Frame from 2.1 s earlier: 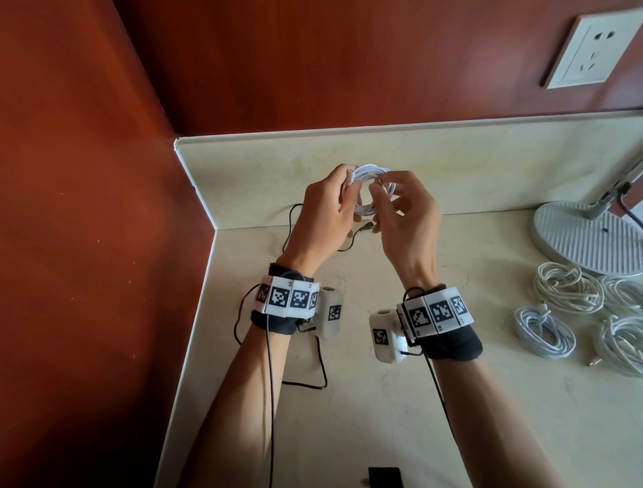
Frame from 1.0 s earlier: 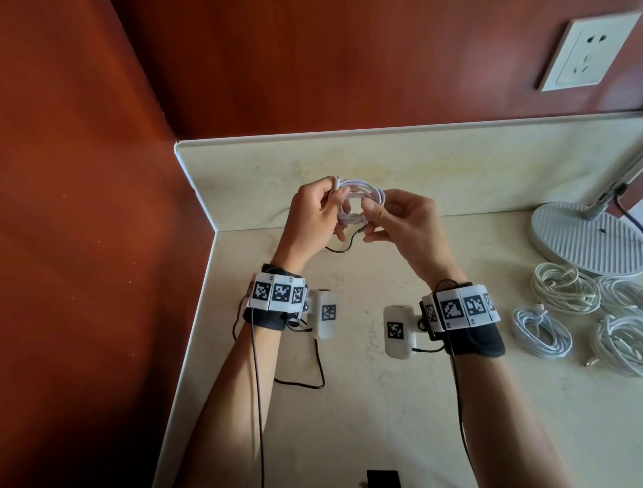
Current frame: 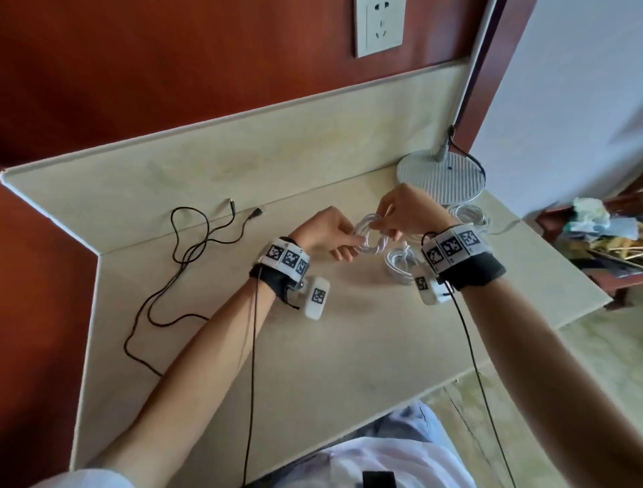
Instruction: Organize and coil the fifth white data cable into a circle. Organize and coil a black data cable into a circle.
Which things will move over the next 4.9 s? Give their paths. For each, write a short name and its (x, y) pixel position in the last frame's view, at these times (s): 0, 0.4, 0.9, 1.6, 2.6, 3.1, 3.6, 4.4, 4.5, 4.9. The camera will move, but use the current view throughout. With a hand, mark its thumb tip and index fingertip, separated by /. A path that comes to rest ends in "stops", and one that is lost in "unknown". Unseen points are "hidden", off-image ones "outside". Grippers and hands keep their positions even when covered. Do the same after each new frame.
small coiled white cable: (370, 233) (375, 237) (382, 236) stops
black data cable: (181, 270) (181, 270) (181, 270) (181, 270) (181, 270) (181, 270) (198, 285) (263, 248) (264, 244) (266, 235)
left hand: (366, 241)/(356, 249) (373, 241)/(348, 247) (370, 236)/(355, 255) (373, 231)/(360, 224) (342, 208)/(337, 212) (213, 276)/(194, 274) (188, 276)/(187, 286) (217, 198)/(219, 202) (224, 192)/(221, 209) (227, 190)/(233, 170)
right hand: (371, 227)/(380, 226) (378, 229)/(382, 225) (385, 226)/(388, 223) (387, 222)/(377, 219) (361, 198)/(352, 207) (230, 263)/(235, 257) (185, 267)/(205, 261) (253, 204)/(239, 212) (254, 195)/(241, 205) (239, 186)/(242, 190)

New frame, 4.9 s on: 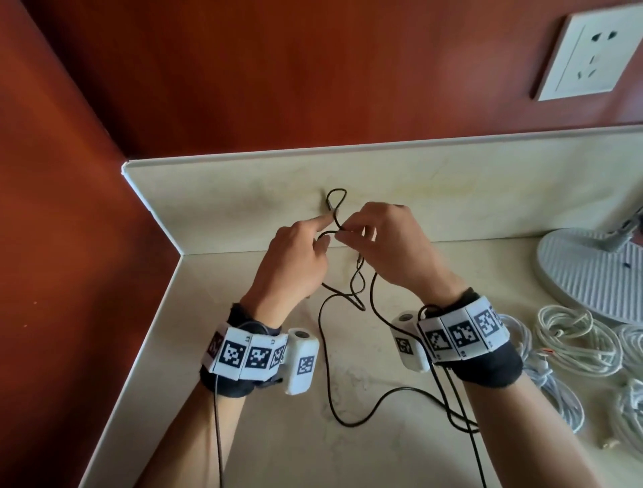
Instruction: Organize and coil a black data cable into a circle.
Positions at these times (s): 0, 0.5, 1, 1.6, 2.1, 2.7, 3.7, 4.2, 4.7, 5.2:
black data cable: (354, 294) (347, 281) (343, 285) (334, 289) (328, 292) (328, 283) (327, 306) (333, 316) (340, 315) (337, 291)
left hand: (324, 231)/(337, 209) (242, 221)/(262, 229) (261, 230)/(282, 233) (232, 234)/(237, 244) (213, 223)/(213, 220) (301, 259)/(269, 220) (321, 256)/(333, 250) (317, 305)/(314, 305) (314, 310)/(307, 297) (299, 228)/(271, 206)
right hand: (340, 229)/(341, 234) (382, 211)/(373, 214) (340, 233)/(342, 239) (350, 224)/(350, 239) (334, 291)/(348, 283) (341, 249)/(346, 260) (317, 242)/(307, 236) (348, 304)/(362, 298) (356, 263)/(360, 270) (389, 248)/(362, 266)

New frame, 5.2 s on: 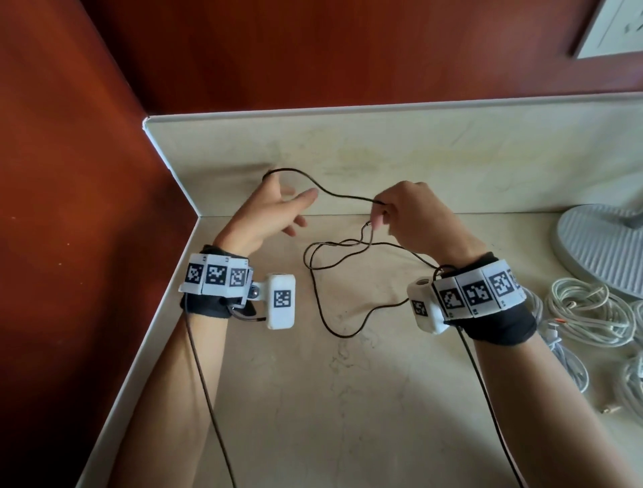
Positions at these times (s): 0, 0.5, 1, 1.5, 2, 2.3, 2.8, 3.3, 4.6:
black data cable: (352, 247) (349, 250) (347, 269) (357, 257) (349, 247) (340, 247) (340, 236) (338, 238) (342, 232)
left hand: (316, 189)/(288, 168) (306, 190)/(316, 207) (342, 230)/(340, 249) (346, 217)/(336, 215) (339, 164)/(315, 163) (305, 138)/(332, 157) (324, 142)/(334, 158) (354, 167)/(351, 167) (326, 140)/(317, 174)
right hand: (404, 213)/(377, 229) (389, 237)/(365, 187) (358, 217)/(336, 197) (386, 167)/(393, 199) (337, 199)/(332, 230) (335, 204)/(340, 245) (334, 180)/(325, 192) (338, 172)/(344, 158) (362, 156)/(322, 154)

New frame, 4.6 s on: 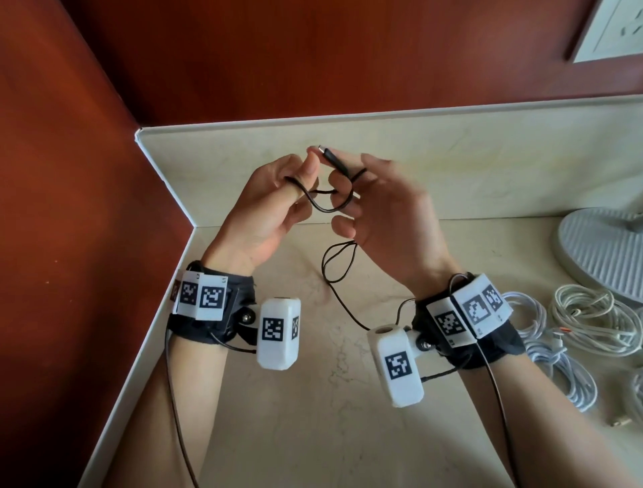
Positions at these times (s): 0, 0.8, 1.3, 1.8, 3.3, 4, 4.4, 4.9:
black data cable: (338, 244) (343, 242) (342, 243) (342, 250) (365, 262) (358, 261) (349, 272) (350, 277)
left hand: (319, 150)/(311, 184) (301, 140)/(311, 184) (309, 134)/(343, 175) (275, 140)/(320, 153) (288, 143)/(338, 179) (277, 170)/(307, 183) (291, 160)/(323, 177) (287, 162)/(318, 186)
right hand: (356, 165)/(316, 164) (335, 184)/(335, 193) (334, 202)/(345, 203) (320, 189)/(321, 214) (344, 203)/(358, 190) (360, 228)/(354, 212) (311, 226)/(308, 217) (319, 216)/(320, 206)

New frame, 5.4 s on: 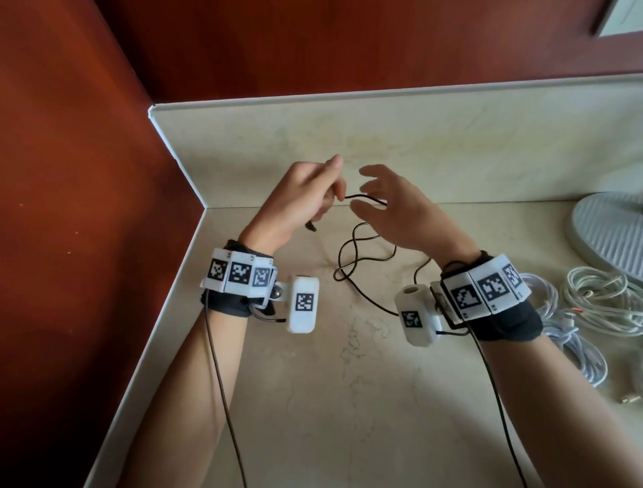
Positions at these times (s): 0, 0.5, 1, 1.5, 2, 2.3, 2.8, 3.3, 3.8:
black data cable: (358, 250) (364, 254) (373, 246) (363, 248) (349, 248) (352, 242) (356, 248) (351, 241) (355, 239)
left hand: (341, 160)/(337, 198) (347, 203)/(357, 222) (361, 218)/(377, 220) (318, 181)/(325, 144) (295, 122)/(324, 148) (313, 135)/(363, 168) (388, 233)/(359, 239) (376, 206)/(352, 193) (389, 225)/(376, 175)
right hand: (355, 203)/(358, 175) (356, 202)/(344, 197) (386, 158)/(377, 173) (339, 185)/(340, 202) (327, 205)/(328, 226) (347, 209)/(363, 233) (360, 195)/(367, 194) (346, 177)/(370, 217) (365, 170)/(379, 198)

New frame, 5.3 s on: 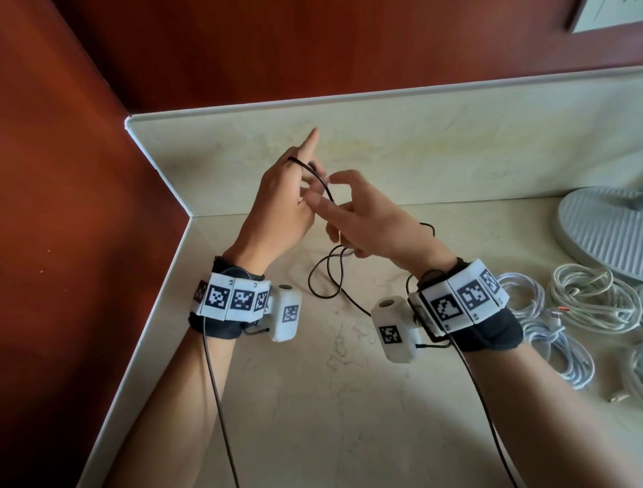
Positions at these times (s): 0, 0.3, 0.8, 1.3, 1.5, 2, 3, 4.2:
black data cable: (336, 250) (334, 248) (332, 246) (327, 243) (326, 246) (330, 240) (335, 233) (348, 218)
left hand: (310, 190)/(314, 130) (313, 161)/(313, 123) (312, 149)/(304, 103) (293, 137)/(286, 168) (278, 140)/(292, 178) (257, 125)/(279, 183) (325, 155)/(305, 181) (269, 157)/(275, 148)
right hand: (310, 195)/(324, 190) (311, 193)/(325, 181) (316, 188)/(320, 199) (316, 197)/(334, 220) (312, 199)/(335, 218) (317, 177)/(308, 192) (329, 202)/(336, 202) (344, 181)/(361, 180)

